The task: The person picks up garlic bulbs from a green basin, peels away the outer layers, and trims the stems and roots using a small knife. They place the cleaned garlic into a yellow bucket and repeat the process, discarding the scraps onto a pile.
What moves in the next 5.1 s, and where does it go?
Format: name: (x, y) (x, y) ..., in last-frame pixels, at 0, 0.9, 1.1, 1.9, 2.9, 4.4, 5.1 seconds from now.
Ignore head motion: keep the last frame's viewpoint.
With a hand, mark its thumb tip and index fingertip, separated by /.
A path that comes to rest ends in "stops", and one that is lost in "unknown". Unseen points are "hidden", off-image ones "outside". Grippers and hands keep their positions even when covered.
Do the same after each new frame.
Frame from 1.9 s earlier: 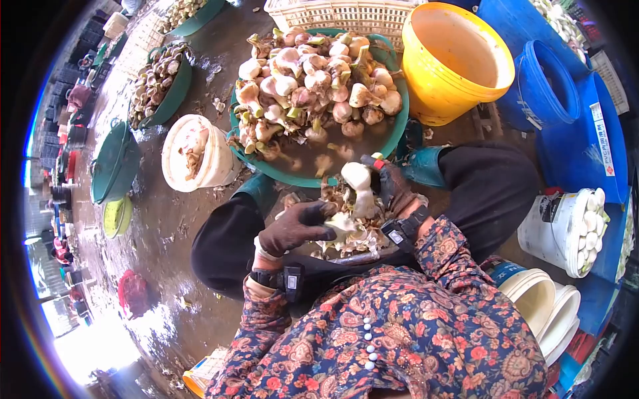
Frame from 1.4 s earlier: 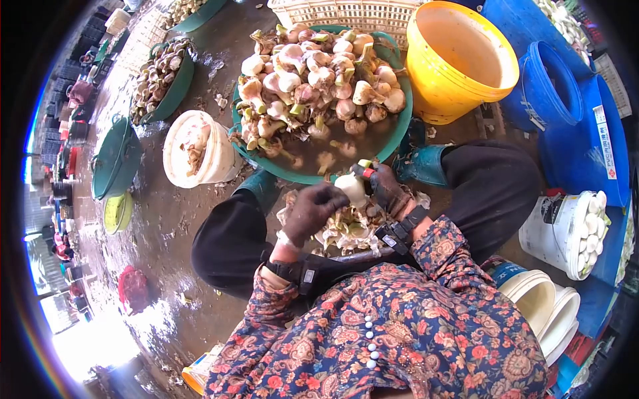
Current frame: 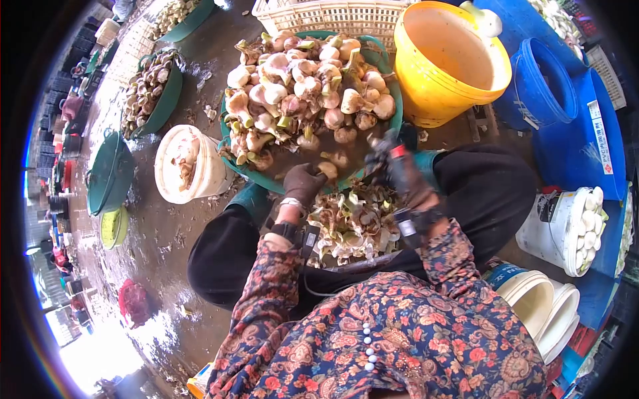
small knife: (389, 148) (349, 186) (346, 188) (335, 217) (367, 176) (367, 175) (360, 184)
garlic bulb: (327, 170) (327, 193) (333, 197) (326, 200) (349, 182) (346, 176) (338, 187)
left hand: (327, 176)/(318, 171) (338, 212)/(328, 190) (339, 209)/(323, 182) (314, 208)/(297, 180) (315, 210)/(317, 208) (317, 207)/(306, 210) (311, 190)/(303, 195)
right hand: (382, 139)/(370, 146) (343, 183)/(339, 195) (342, 180)/(334, 200) (328, 219)/(319, 186) (350, 186)/(342, 178) (359, 168)/(346, 185) (351, 175)/(340, 191)

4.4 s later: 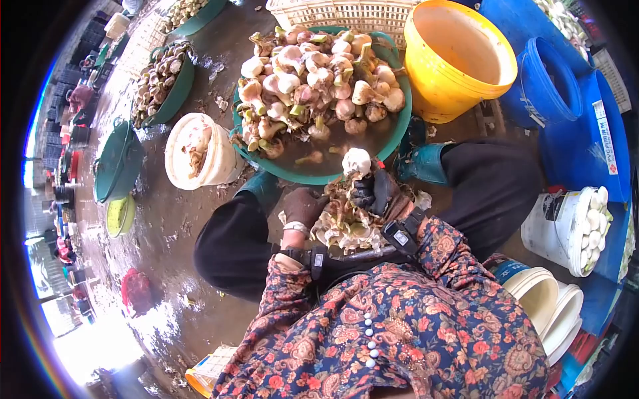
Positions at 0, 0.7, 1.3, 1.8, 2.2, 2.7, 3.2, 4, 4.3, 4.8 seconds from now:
small knife: (376, 163) (370, 171) (402, 99) (362, 167) (367, 172) (353, 196) (366, 175) (360, 179) (361, 178) (356, 200)
garlic bulb: (356, 163) (348, 174) (348, 72) hidden hidden hidden hidden hidden hidden hidden
garlic bulb: (315, 157) (315, 157) (333, 166) (348, 174) (348, 178) (350, 184) (346, 173) (341, 179) (345, 181) (344, 188)
left hand: (326, 194)/(315, 197) (321, 176)/(313, 182) (331, 160)/(314, 152) (354, 191)/(348, 167) (351, 193)/(345, 173) (342, 189)/(343, 187) (332, 187)/(333, 174) (345, 190)/(343, 178) (350, 192)/(342, 173) (336, 187)/(336, 183)
right hand: (369, 155)/(356, 171) (360, 162)/(349, 178) (391, 89)/(366, 98) (354, 163)/(360, 174) (360, 171)/(351, 184) (347, 195)/(346, 183) (357, 174)/(345, 169) (355, 173)/(352, 179) (353, 171)/(348, 186) (350, 199)/(342, 182)

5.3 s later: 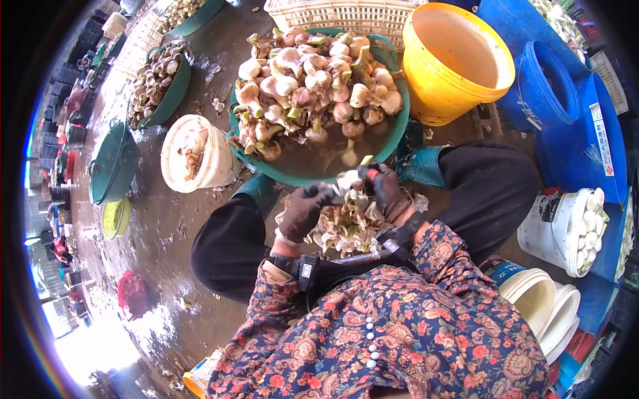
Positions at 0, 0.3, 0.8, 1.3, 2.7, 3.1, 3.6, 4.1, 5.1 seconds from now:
small knife: (367, 173) (388, 165) (386, 157) (361, 165) (358, 185) (358, 195) (365, 175) (357, 180) (363, 180)
garlic bulb: (349, 181) (372, 170) (366, 159) hidden hidden hidden hidden hidden hidden
garlic bulb: (349, 157) (349, 157) (349, 157) (349, 172) (351, 191) (345, 192) (349, 179) (344, 187) (350, 181)
left hand: (336, 197)/(340, 197) (348, 241)/(339, 231) (365, 162)/(353, 145) (364, 186)/(350, 161) (339, 186)/(336, 173) (333, 190)/(336, 197) (337, 194)/(341, 198) (355, 196)/(341, 174) (343, 193)/(343, 188)
right hand: (360, 170)/(356, 170) (379, 160)/(367, 170) (386, 144)/(369, 143) (361, 163)/(367, 169) (349, 182)/(343, 182) (349, 193)/(341, 183) (356, 174)/(353, 165) (354, 176)/(354, 180) (357, 177)/(350, 168)

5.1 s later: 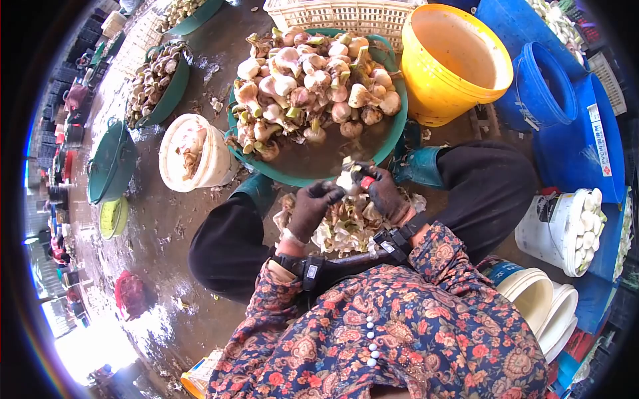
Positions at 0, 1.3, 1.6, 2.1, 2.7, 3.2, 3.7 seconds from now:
small knife: (361, 180) (367, 172) (368, 173) (406, 109) (358, 174) (372, 165) (355, 179)
garlic bulb: (348, 181) (353, 184) (354, 185) (408, 8) hidden hidden hidden
garlic bulb: (315, 132) (315, 132) (315, 132) (326, 154) (341, 184) (356, 176) (356, 197)
left hand: (341, 192)/(341, 188) (354, 203)/(351, 203) (337, 210)/(329, 199) (329, 131)/(310, 131) (352, 195)/(337, 167) (350, 192)/(330, 162) (340, 192)/(339, 187)
right hand: (355, 176)/(348, 167) (362, 166)/(357, 170) (364, 168)/(354, 177) (399, 104)/(379, 111) (352, 169)/(358, 175) (369, 156)/(342, 167) (346, 192)/(339, 184)

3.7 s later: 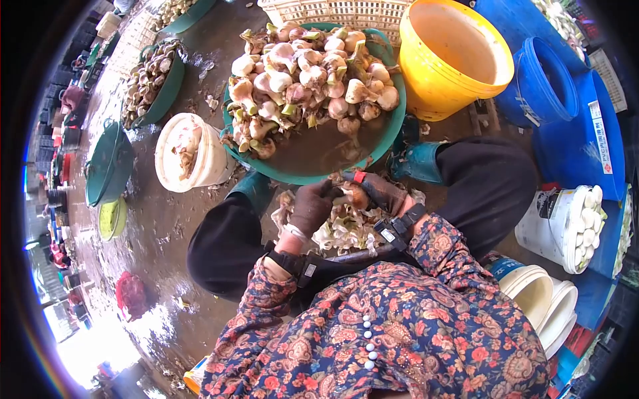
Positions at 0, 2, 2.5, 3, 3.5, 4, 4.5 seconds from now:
small knife: (352, 177) hidden (374, 170) (454, 111) (373, 153) (356, 156) (349, 179)
garlic bulb: (354, 196) (359, 170) (356, 175) (440, 7) hidden hidden hidden
garlic bulb: (348, 125) (348, 125) (348, 125) (348, 125) (350, 158) (343, 197) (337, 183)
left hand: (338, 190)/(337, 185) (293, 184)/(309, 178) (317, 181)/(316, 176) (350, 137)/(336, 141) (352, 160)/(352, 152) (348, 182)/(351, 172) (349, 197)/(342, 177)
right hand: (344, 190)/(336, 182) (368, 162)/(351, 162) (355, 181)/(348, 171) (448, 99)/(407, 99) (368, 151)/(362, 169) (354, 171)/(361, 153) (344, 172)/(340, 175)

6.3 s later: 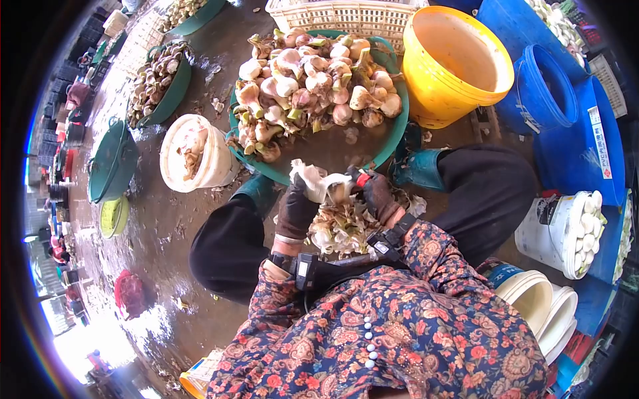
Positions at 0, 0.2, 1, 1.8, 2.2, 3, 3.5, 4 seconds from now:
small knife: (357, 177) (380, 165) (429, 124) (347, 177) (361, 172) (357, 185) (376, 163) (354, 175)
garlic bulb: (340, 189) (362, 171) (391, 87) hidden hidden hidden hidden hidden
garlic bulb: hidden hidden hidden (331, 185) (337, 176) (343, 176) (358, 168) (338, 183)
left hand: (314, 184)/(314, 173) (296, 187)/(308, 190) (277, 149)/(252, 141) (345, 196)/(329, 169) (347, 194)/(341, 169) (326, 188)/(321, 173) (358, 234)/(354, 211) (348, 192)/(339, 170)
right hand: (351, 171)/(348, 175) (376, 156)/(358, 163) (432, 110)/(388, 112) (342, 170)/(339, 175) (356, 158)/(336, 173) (346, 183)/(342, 161) (367, 159)/(353, 157) (348, 169)/(343, 171)

